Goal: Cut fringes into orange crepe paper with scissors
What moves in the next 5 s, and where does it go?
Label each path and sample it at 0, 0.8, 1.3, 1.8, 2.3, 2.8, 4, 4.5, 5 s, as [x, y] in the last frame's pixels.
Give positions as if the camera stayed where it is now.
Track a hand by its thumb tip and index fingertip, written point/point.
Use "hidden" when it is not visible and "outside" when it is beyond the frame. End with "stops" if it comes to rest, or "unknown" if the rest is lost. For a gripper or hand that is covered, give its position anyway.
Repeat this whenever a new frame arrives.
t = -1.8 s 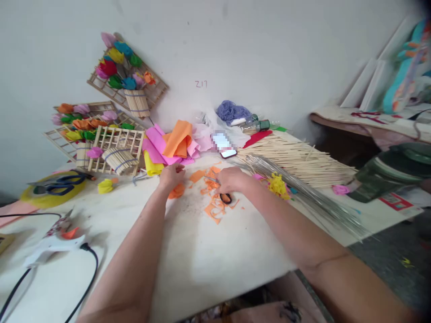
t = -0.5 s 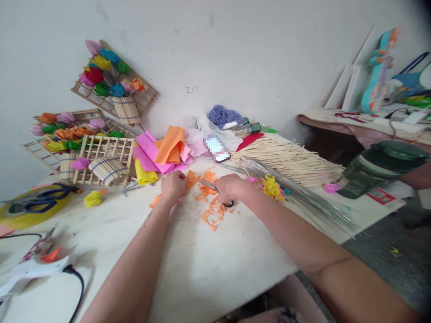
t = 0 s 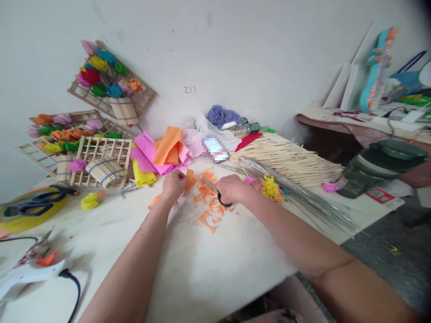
black-handled scissors: [216, 189] [219, 182] [224, 183] [221, 182] [225, 199] [204, 213] [205, 170] [202, 166] [202, 162]
small folded orange crepe paper piece: [190, 178] [194, 177] [192, 173] [186, 170] [186, 186] [187, 178] [195, 166] [194, 170] [191, 169]
pile of orange paper scraps: [212, 202] [213, 200] [214, 198] [213, 199] [211, 198] [209, 196] [215, 192] stops
left hand: [185, 178]/[185, 180] [192, 179]/[190, 181] [192, 177]/[188, 179] [186, 172]/[181, 175] [189, 186]/[185, 184] [187, 177]/[182, 179] [196, 169]/[189, 174] [197, 169]/[193, 173] [194, 167]/[189, 173]
right hand: [226, 199]/[220, 194] [227, 188]/[224, 185] [230, 190]/[231, 184] [226, 189]/[225, 187] [232, 208]/[231, 205] [211, 233]/[205, 224] [196, 170]/[200, 167] [199, 173]/[198, 164] [201, 167]/[198, 161]

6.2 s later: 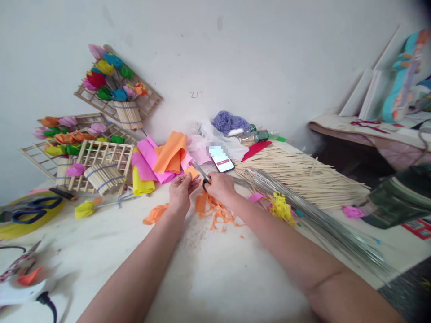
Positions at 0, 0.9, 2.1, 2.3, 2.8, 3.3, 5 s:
right hand: [206, 182]/[208, 180] [205, 180]/[204, 172] [201, 181]/[200, 177] [201, 181]/[201, 176] [202, 181]/[202, 177] [202, 181]/[202, 177] [202, 178]/[199, 174]

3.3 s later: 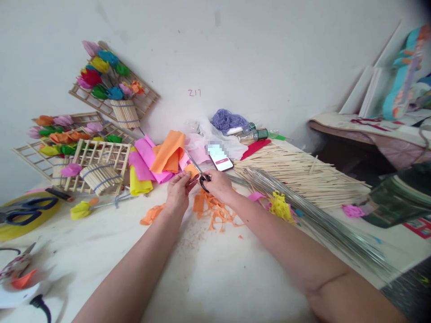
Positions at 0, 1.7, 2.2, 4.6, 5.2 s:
right hand: [200, 181]/[200, 177] [200, 178]/[197, 174] [201, 181]/[198, 178] [199, 175]/[198, 172] [202, 176]/[200, 168]

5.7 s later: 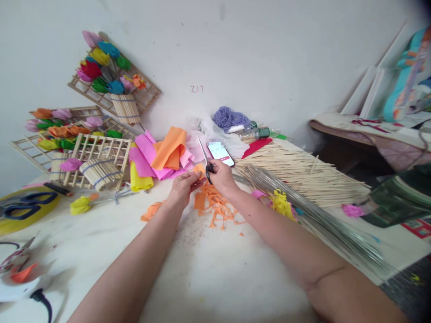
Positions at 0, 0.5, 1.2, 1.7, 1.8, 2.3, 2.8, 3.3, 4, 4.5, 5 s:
black-handled scissors: [207, 166] [208, 165] [195, 180] stops
small folded orange crepe paper piece: [199, 170] [194, 167] [180, 163] stops
left hand: [203, 172]/[199, 174] [198, 168]/[191, 174] [184, 164]/[177, 170] [186, 165]/[182, 168] [187, 165]/[182, 168] [186, 165]/[182, 167] [187, 165]/[182, 168] [187, 165]/[183, 167] [187, 166]/[184, 166] [185, 166]/[183, 166] [184, 166]/[181, 165]

